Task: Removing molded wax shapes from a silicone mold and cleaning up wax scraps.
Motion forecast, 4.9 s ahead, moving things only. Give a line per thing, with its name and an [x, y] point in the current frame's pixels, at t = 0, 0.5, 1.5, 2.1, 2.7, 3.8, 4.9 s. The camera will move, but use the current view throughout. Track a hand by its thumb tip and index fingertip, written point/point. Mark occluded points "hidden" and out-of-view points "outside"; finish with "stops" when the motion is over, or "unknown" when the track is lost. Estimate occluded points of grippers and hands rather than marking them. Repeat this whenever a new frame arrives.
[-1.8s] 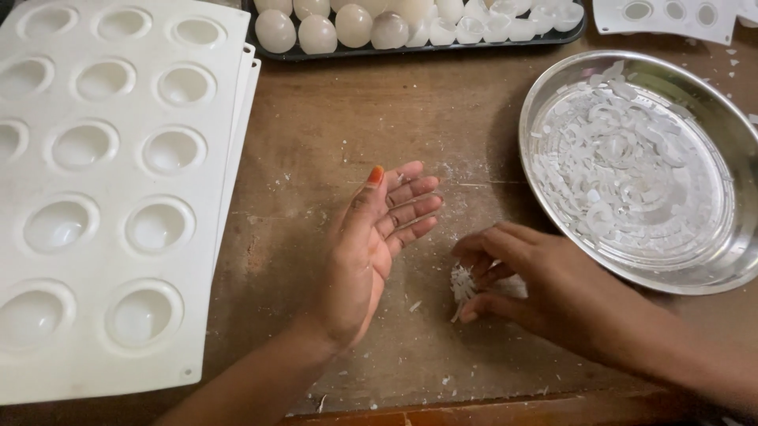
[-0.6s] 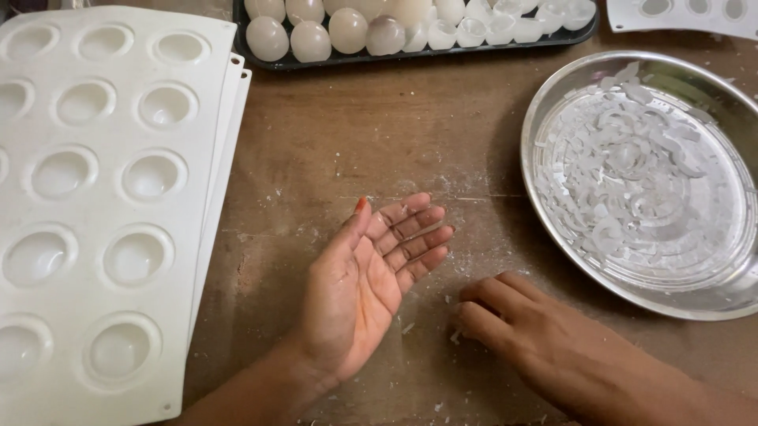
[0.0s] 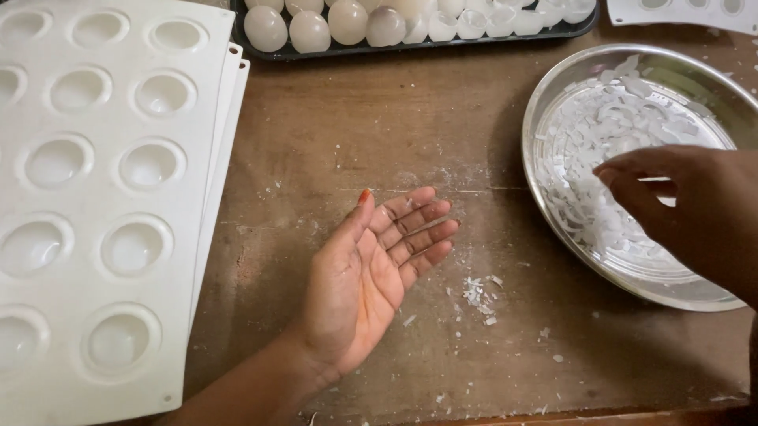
left hand: [361, 192]/[430, 197] [413, 333]/[412, 237] [422, 235]/[425, 203] [409, 233]/[419, 211] [406, 228]/[418, 212] [406, 224]/[422, 211] [411, 233]/[427, 221]
right hand: [606, 185]/[601, 177] [528, 305]/[508, 258] [476, 363]/[439, 296] [512, 367]/[471, 315] [530, 293]/[518, 275] [599, 377]/[626, 350] [526, 351]/[539, 354]

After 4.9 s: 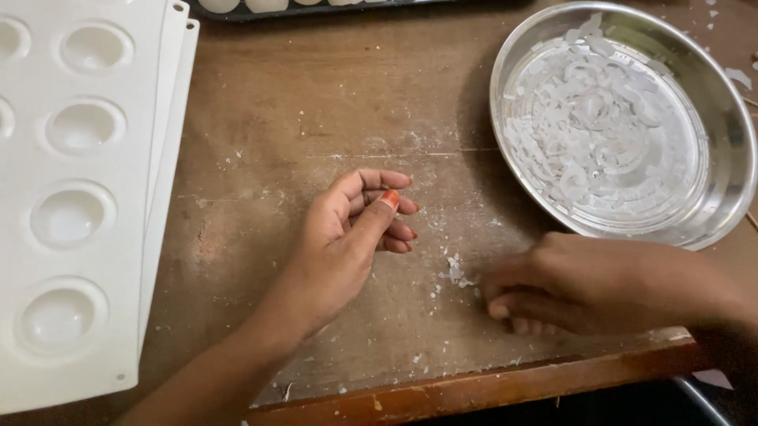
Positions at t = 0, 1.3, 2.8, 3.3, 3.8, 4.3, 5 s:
clump of small white wax crumbs: [456, 272] hidden [445, 296] [458, 253] [458, 253] [461, 308] hidden
right hand: [504, 310]/[516, 313] [485, 345]/[449, 291] [492, 357]/[458, 313] [510, 245]/[499, 221] [503, 253]/[469, 225] [504, 362]/[466, 310] [505, 340]/[465, 289]

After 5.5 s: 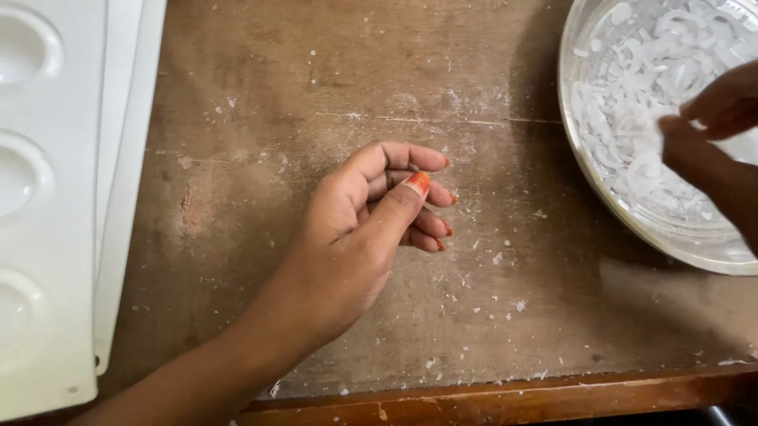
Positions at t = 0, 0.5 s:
right hand: [618, 156]/[621, 145] [588, 196]/[600, 161]

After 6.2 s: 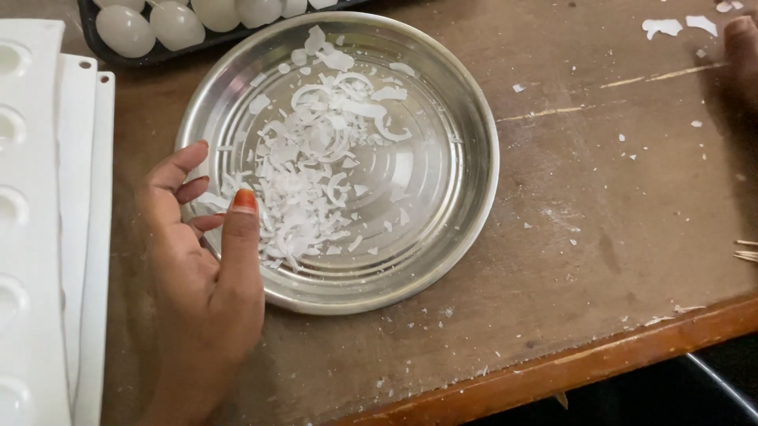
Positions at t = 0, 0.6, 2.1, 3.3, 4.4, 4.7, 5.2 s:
bunch of white wax flakes: [678, 26] [645, 32] [652, 61] [609, 48] [571, 134] [570, 140] [570, 149]
left hand: [247, 202]/[200, 153] [248, 208]/[201, 155] [245, 205]/[206, 161] [236, 202]/[199, 159] [237, 206]/[197, 155] [237, 203]/[197, 156] [277, 215]/[255, 165]
right hand: [727, 62]/[709, 57] [706, 42]/[680, 32] outside [619, 38]/[630, 50] [580, 78]/[539, 66] [599, 145]/[543, 131] [666, 164]/[681, 169]

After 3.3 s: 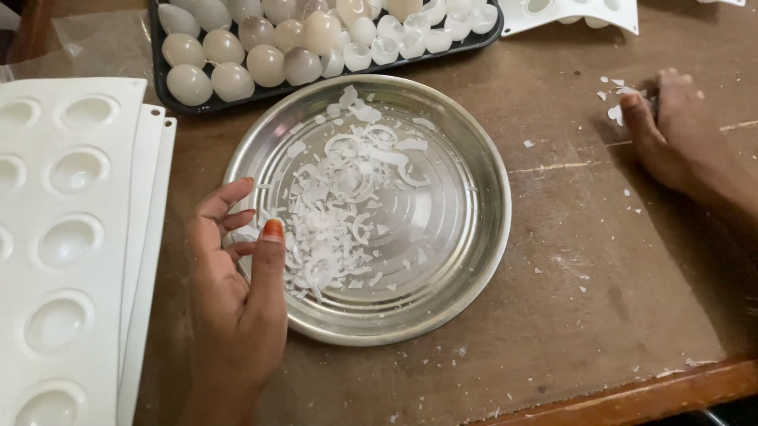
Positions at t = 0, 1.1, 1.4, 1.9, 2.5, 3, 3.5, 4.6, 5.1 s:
bunch of white wax flakes: [621, 104] [584, 183] [584, 188] [584, 195] [559, 188] [577, 185] [413, 214] stops
left hand: [278, 230]/[248, 190] [279, 234]/[249, 187] [280, 232]/[248, 188] [315, 244]/[298, 199] [348, 250]/[340, 214] [364, 260]/[369, 235] [357, 265]/[362, 239] [372, 281]/[372, 247] [371, 278]/[370, 248]
right hand: [630, 97]/[642, 107] [593, 134]/[555, 119] [610, 197]/[558, 178] [678, 216]/[694, 221] [573, 217]/[539, 177] [593, 189]/[576, 165] [456, 196]/[427, 177] [606, 202]/[598, 173] [642, 182]/[615, 149]

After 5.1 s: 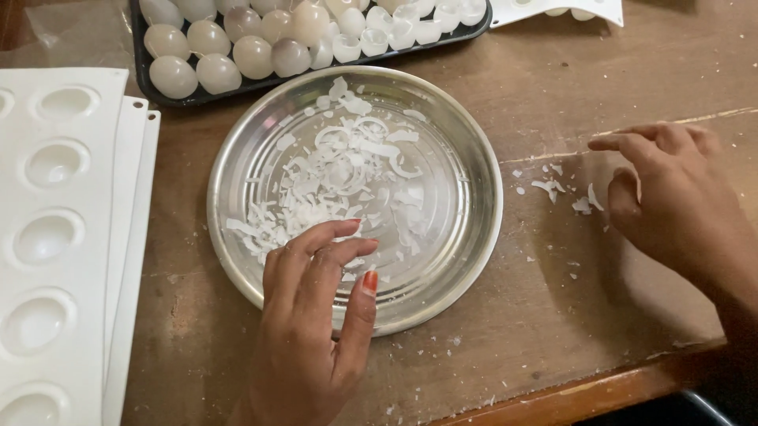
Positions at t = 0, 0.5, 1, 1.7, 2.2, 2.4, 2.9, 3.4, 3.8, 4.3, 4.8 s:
left hand: [370, 280]/[369, 250] [371, 283]/[370, 248] [369, 281]/[365, 244] [373, 282]/[368, 245] [373, 281]/[368, 244] [373, 281]/[368, 244] [374, 285]/[370, 242] [377, 287]/[372, 243] [383, 290]/[377, 250] [378, 286]/[374, 244] [372, 279]/[370, 242]
right hand: [629, 176]/[602, 145] [610, 162]/[607, 163] [556, 190]/[518, 169] [617, 216]/[600, 173] [559, 232]/[526, 186] [573, 239]/[536, 208] [563, 220]/[560, 211] [413, 199]/[411, 187] [402, 181]/[402, 175] [600, 203]/[592, 199] [590, 206]/[571, 194]

